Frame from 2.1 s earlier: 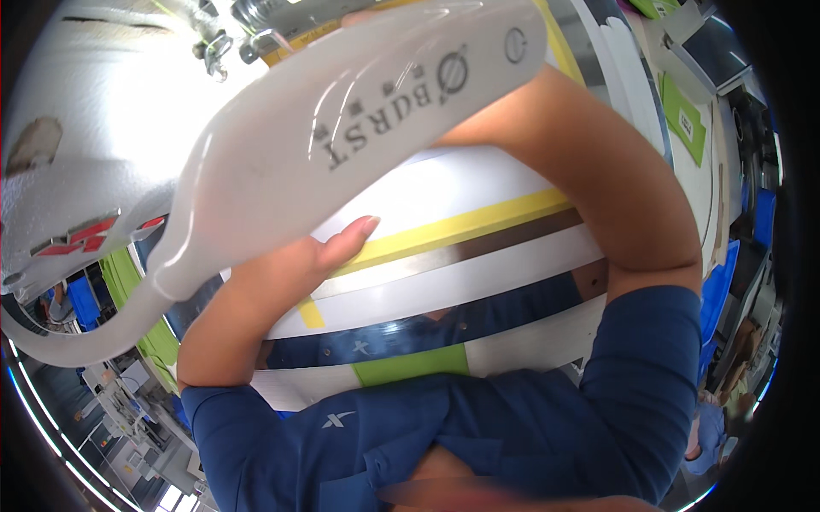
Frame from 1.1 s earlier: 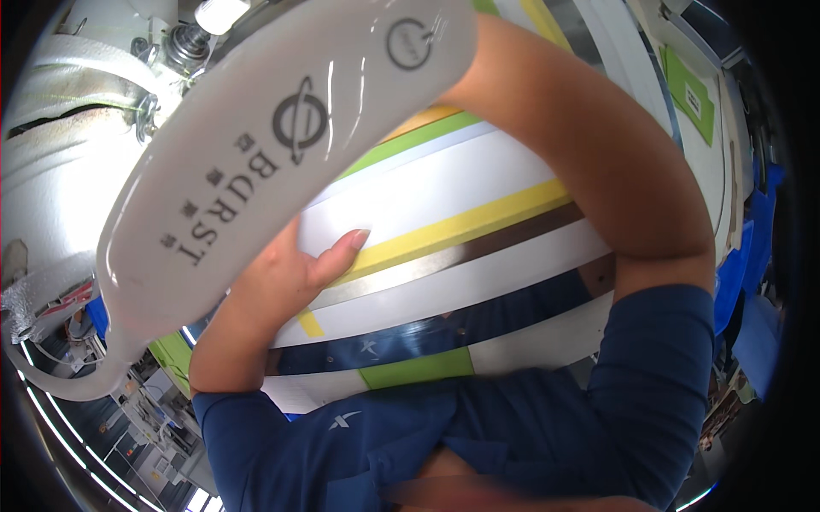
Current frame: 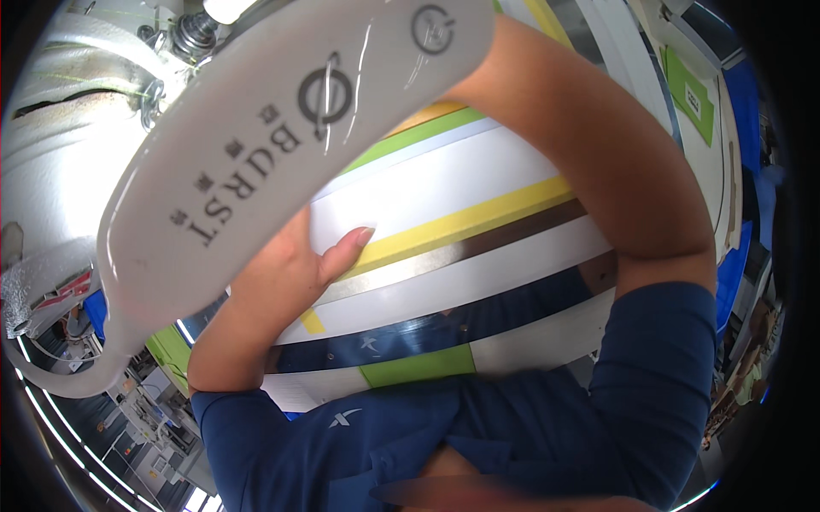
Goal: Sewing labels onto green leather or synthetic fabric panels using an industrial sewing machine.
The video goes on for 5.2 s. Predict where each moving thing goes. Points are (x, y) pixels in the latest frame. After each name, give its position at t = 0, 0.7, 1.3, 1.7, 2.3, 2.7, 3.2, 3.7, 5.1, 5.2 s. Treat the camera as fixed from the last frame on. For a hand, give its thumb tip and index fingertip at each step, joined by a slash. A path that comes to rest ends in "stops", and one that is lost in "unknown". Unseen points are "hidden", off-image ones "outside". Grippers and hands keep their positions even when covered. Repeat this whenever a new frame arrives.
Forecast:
green panel with white brand label: (413, 134) (372, 142) (371, 114) (388, 113) (384, 115) (392, 113) (354, 137) (362, 157) (422, 152) (429, 146)
left hand: (364, 232)/(307, 151) (434, 252)/(393, 158) (457, 223)/(417, 128) (462, 223)/(417, 132) (465, 224)/(410, 121) (467, 230)/(415, 123) (460, 284)/(442, 177) (456, 320)/(453, 221) (420, 247)/(391, 143) (437, 212)/(412, 108)
right hand: (321, 104)/(276, 66) (331, 73)/(314, 60) (346, 73)/(328, 64) unknown

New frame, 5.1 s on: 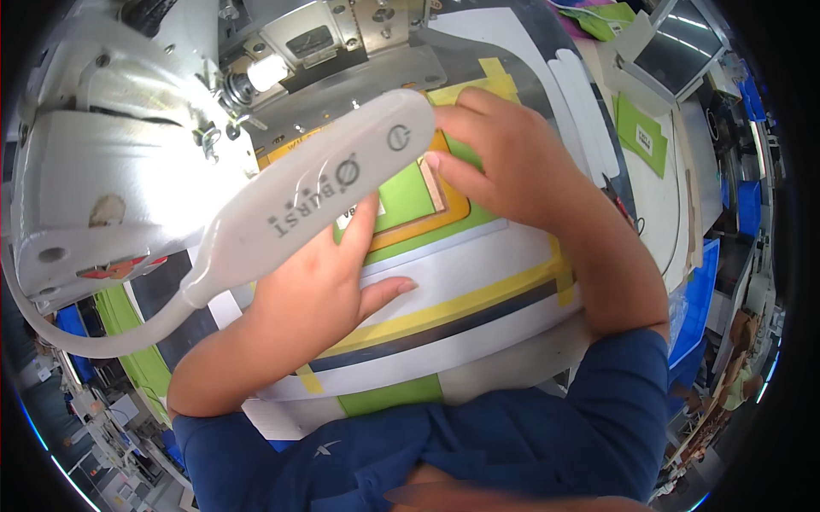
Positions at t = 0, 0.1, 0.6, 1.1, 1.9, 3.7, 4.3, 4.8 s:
green panel with white brand label: (397, 202) (403, 198) (403, 192) (416, 208) (369, 190) (375, 195) (375, 199) (369, 200)
left hand: (393, 284)/(371, 195) (408, 254)/(390, 165) (412, 228)/(400, 147) (420, 255)/(403, 174) (385, 272)/(345, 214) (378, 272)/(346, 219) (375, 272)/(342, 222) (369, 282)/(348, 227)
right hand: (438, 162)/(428, 124) (442, 149)/(433, 114) (444, 150)/(433, 113) (443, 186)/(434, 156) (446, 191)/(425, 147) (447, 190)/(425, 148) (446, 189)/(426, 148) (433, 187)/(449, 185)

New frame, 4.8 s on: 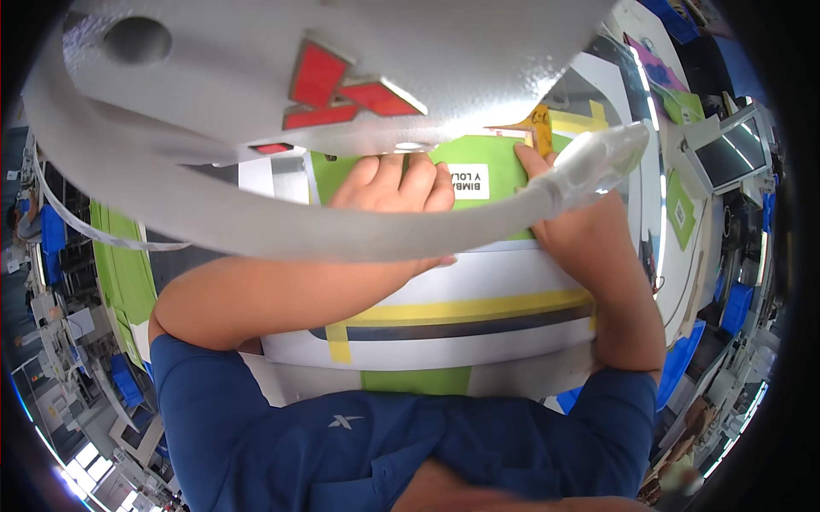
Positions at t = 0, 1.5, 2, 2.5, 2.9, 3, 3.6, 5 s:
green panel with white brand label: (466, 182) (380, 170) (372, 183) (376, 183) (365, 181) (366, 181) (377, 205) (436, 167)
left hand: (442, 260)/(438, 200) (319, 231)/(330, 174) (373, 198)/(378, 155) (372, 203)/(385, 152) (371, 199)/(384, 141) (364, 201)/(377, 146) (361, 202)/(369, 148) (342, 149)/(353, 101)
right hand: (527, 192)/(539, 195) (437, 195)/(421, 154) (415, 264)/(434, 236) (442, 269)/(452, 260) (447, 273)/(431, 253) (451, 272)/(436, 252) (446, 272)/(434, 253) (441, 254)/(419, 184)

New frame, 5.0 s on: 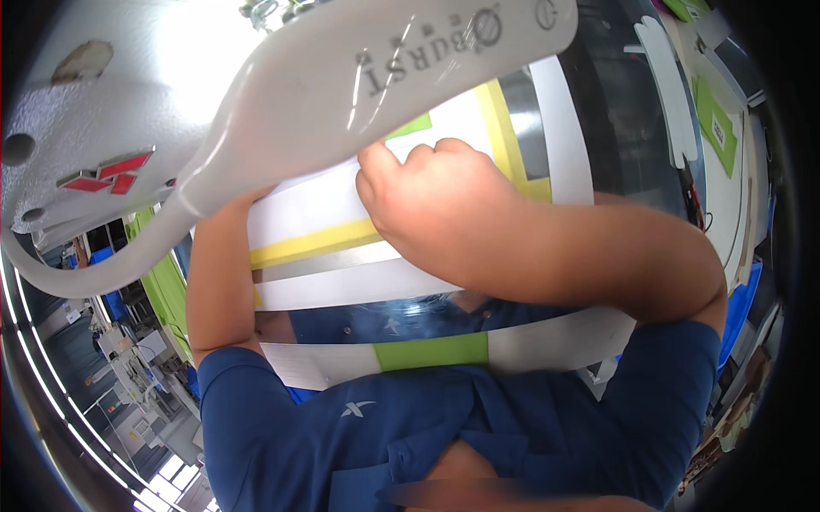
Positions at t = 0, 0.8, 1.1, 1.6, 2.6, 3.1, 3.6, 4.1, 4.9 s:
green panel with white brand label: (410, 127) (345, 128) (389, 88) (327, 135) (192, 376) (277, 396) hidden hidden hidden
left hand: (308, 137)/(306, 89) (228, 140)/(223, 126) (268, 111)/(263, 94) (232, 178)/(224, 158) (172, 357)/(179, 359) (237, 401)/(244, 405) (362, 213)/(354, 185) (463, 231)/(469, 202) (466, 243)/(469, 223)
right hand: (431, 219)/(384, 151) (450, 216)/(413, 160) (446, 254)/(426, 215) (442, 246)/(431, 202) (474, 195)/(475, 182) (464, 187)/(470, 174) (558, 145)/(576, 135) (669, 87)/(678, 92) (656, 84)/(663, 88)

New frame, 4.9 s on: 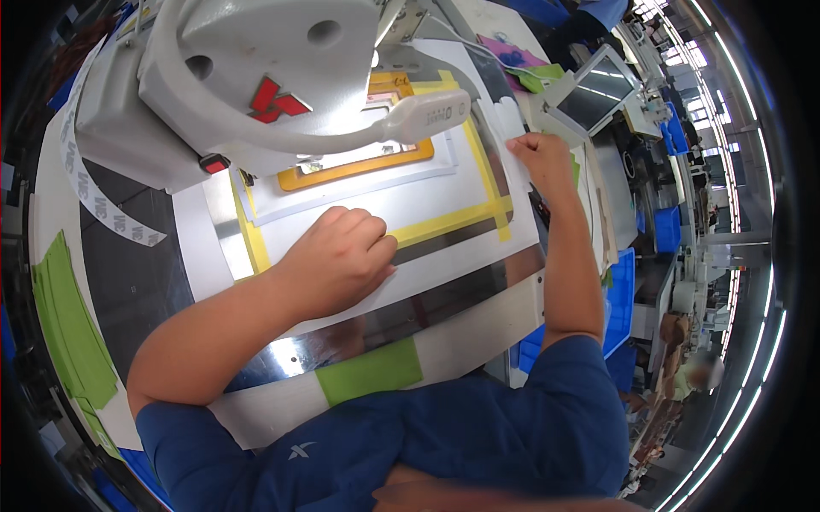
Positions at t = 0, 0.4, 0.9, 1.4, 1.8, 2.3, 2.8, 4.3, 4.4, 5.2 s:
long white strip: (510, 134) (507, 142) (339, 197) hidden hidden hidden hidden (330, 194) (330, 194) hidden
left hand: (381, 272)/(384, 253) (383, 278)/(382, 260) (400, 302)/(388, 231) (396, 303)/(387, 229) (384, 293)/(376, 214) (375, 294)/(367, 209) (370, 295)/(359, 207) (348, 291)/(328, 215) (308, 309)/(284, 234) (90, 317)/(88, 314)
right hand: (509, 144)/(515, 146) (518, 133)/(519, 130) (395, 203)/(383, 186) (403, 200)/(391, 181) (416, 168)/(412, 161) (417, 162)/(425, 161) (417, 161)/(429, 165) (411, 159)/(397, 146) (392, 160)/(379, 150) (410, 182)/(391, 152)

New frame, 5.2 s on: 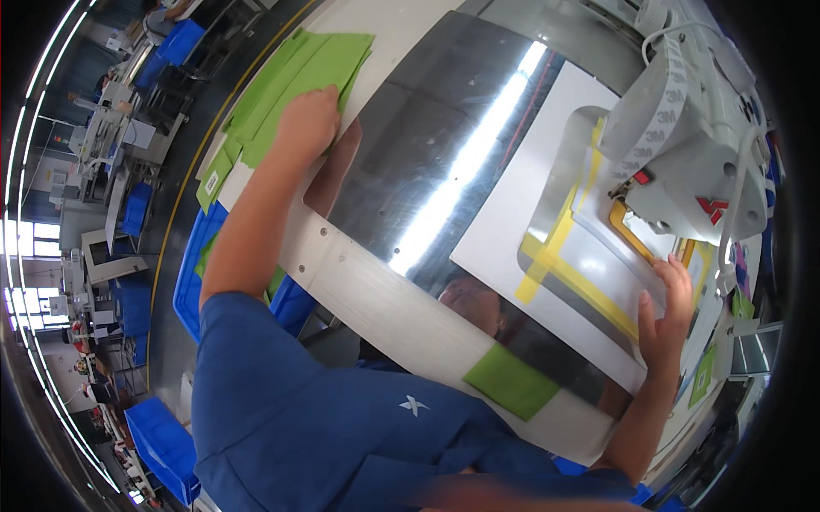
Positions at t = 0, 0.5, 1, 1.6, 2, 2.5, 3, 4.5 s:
plain green panel: (327, 83) (314, 66) (363, 123) (355, 141) (356, 126) (498, 120) (516, 158) (650, 218)
plain green panel: hidden (349, 75) (388, 119) (394, 153) (395, 129) stops
left hand: (330, 109)/(328, 107) (313, 87)/(327, 69) (364, 116)/(371, 108) (381, 129)/(369, 125) (367, 108)/(368, 95) (479, 213)/(491, 167) (489, 268)/(503, 206) (534, 301)/(573, 241)
right hand: (651, 296)/(660, 267) (638, 300)/(652, 271) (626, 300)/(640, 272) (623, 302)/(638, 272) (624, 303)/(639, 274) (600, 312)/(612, 287) (544, 299)/(556, 267) (633, 338)/(653, 335)

